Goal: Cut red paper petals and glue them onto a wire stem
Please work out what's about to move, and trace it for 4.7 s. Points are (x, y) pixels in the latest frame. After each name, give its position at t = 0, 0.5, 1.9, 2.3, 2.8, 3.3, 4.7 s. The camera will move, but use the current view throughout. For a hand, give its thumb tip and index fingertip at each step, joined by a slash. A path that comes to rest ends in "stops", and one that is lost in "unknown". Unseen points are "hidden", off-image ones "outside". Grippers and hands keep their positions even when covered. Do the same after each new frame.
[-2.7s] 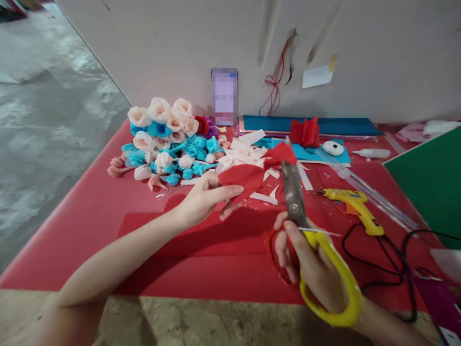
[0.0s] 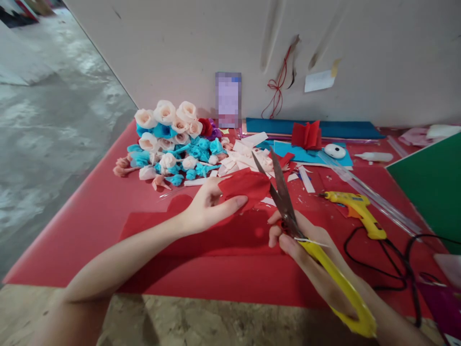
scissors with yellow and red handles: (292, 225) (289, 224) (361, 214) (290, 224) (287, 232) (286, 229) (313, 221)
red paper petal: (246, 186) (249, 189) (265, 206) (249, 187) (251, 190) (254, 192) (257, 193)
left hand: (246, 197)/(230, 214) (250, 200)/(235, 217) (265, 232)/(288, 212) (249, 207)/(257, 181) (252, 207)/(258, 182) (255, 210)/(261, 184) (256, 209)/(266, 192)
right hand: (277, 231)/(272, 229) (274, 231)/(272, 229) (301, 221)/(314, 209) (278, 232)/(271, 227) (272, 234)/(266, 232) (274, 235)/(269, 236) (307, 232)/(297, 228)

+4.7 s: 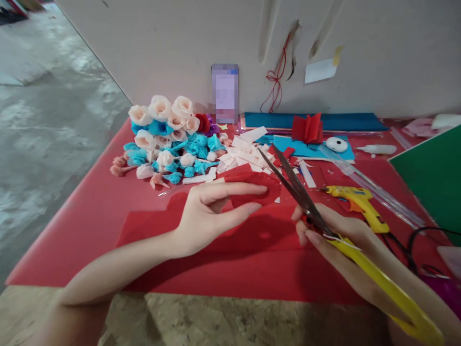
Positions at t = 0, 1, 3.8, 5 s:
red paper petal: (256, 189) (257, 193) (258, 199) (254, 188)
left hand: (255, 206)/(264, 189) (261, 213)/(274, 196) (259, 219)/(280, 208) (252, 205)/(265, 185)
right hand: (308, 229)/(298, 224) (310, 239)/(300, 235) (310, 235)/(304, 242) (301, 235)/(291, 228)

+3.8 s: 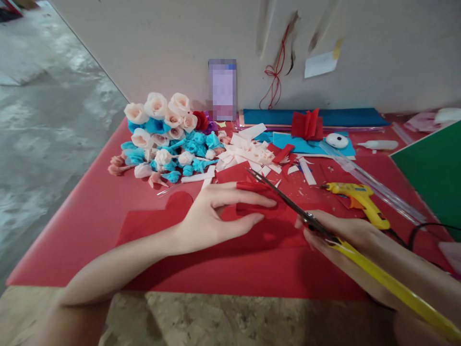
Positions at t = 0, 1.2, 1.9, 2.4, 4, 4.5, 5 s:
scissors with yellow and red handles: (314, 223) (307, 217) (304, 216) (321, 182) hidden (301, 191) (305, 192)
red paper petal: (256, 197) (252, 186) (253, 186) (263, 188) (272, 219) (272, 222) (270, 237)
left hand: (257, 217)/(279, 206) (250, 203)/(262, 182) (252, 203)/(262, 182) (254, 201)/(273, 180) (275, 228)/(271, 232) (276, 228)/(265, 228) (277, 241)/(262, 245)
right hand: (310, 233)/(304, 240) (301, 233)/(290, 226) (296, 227)/(293, 230) (292, 204)/(293, 196) unknown

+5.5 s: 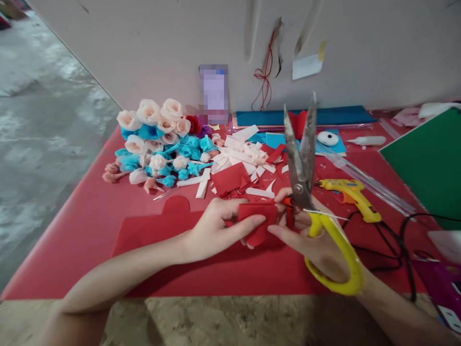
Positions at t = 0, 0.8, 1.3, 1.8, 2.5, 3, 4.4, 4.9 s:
scissors with yellow and red handles: (301, 191) (273, 220) (265, 225) (265, 223) (264, 222) (263, 220) (280, 192) (292, 203)
red paper petal: (257, 219) (220, 189) (228, 198) (228, 199) (230, 199) (234, 195) (253, 226) (260, 224)
left hand: (262, 219)/(257, 233) (238, 195)/(234, 221) (250, 202)/(238, 232) (247, 206)/(246, 234) (252, 204)/(251, 226) (251, 198)/(249, 222) (251, 234)/(239, 242) (259, 211)/(262, 250)
right hand: (268, 227)/(278, 201) (262, 235)/(256, 236) (256, 234)/(252, 248) (256, 238)/(252, 242) (255, 233)/(249, 239) (253, 229)/(245, 231) (268, 215)/(269, 214) (278, 222)/(276, 222)

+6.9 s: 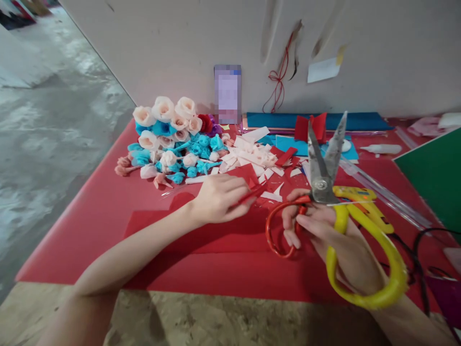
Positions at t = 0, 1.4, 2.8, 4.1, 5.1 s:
scissors with yellow and red handles: (321, 186) (316, 182) (283, 211) (301, 200) hidden
red paper petal: (252, 193) (255, 179) (246, 173) (269, 216) hidden
left hand: (253, 200)/(250, 204) (257, 186)/(252, 209) (250, 184)/(247, 203) (271, 225)/(266, 234) (245, 181)/(233, 200)
right hand: (296, 216)/(287, 212) (296, 203)/(289, 197) (278, 224)/(262, 232) (278, 222)/(290, 231) unknown

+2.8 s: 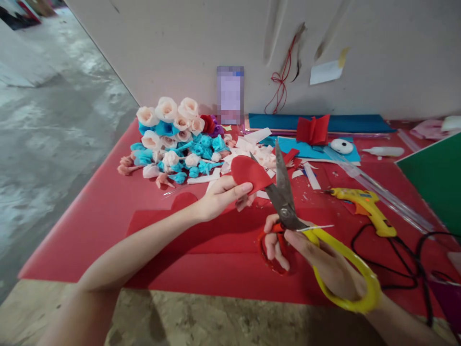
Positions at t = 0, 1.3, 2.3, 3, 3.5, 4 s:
scissors with yellow and red handles: (286, 212) (304, 201) hidden (307, 204) (306, 208) (295, 225)
red paper petal: (249, 174) (272, 217) hidden hidden hidden hidden
folded red paper rectangle: (246, 175) (246, 175) (251, 177) (241, 175) (239, 165) (234, 158)
left hand: (253, 184)/(249, 203) (274, 226)/(269, 235) (248, 182)/(237, 201) (233, 176)/(223, 186) (232, 169)/(228, 183) (226, 164)/(219, 178)
right hand: (281, 225)/(264, 233) (281, 223)/(293, 233) unknown

